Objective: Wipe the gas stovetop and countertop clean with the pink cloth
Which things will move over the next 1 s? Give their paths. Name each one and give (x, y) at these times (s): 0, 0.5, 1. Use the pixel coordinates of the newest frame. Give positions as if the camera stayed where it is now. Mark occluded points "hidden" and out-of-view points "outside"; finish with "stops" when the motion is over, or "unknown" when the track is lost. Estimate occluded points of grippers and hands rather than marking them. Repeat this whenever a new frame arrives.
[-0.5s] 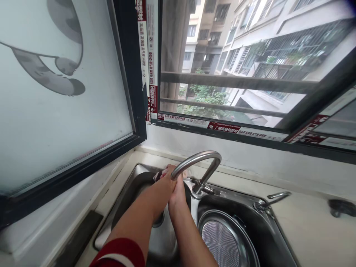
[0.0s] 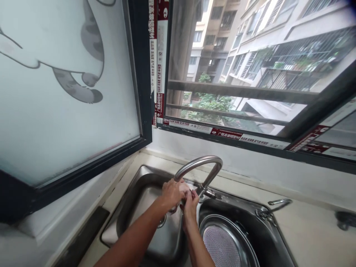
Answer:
pink cloth: (184, 189) (177, 184) (178, 188)

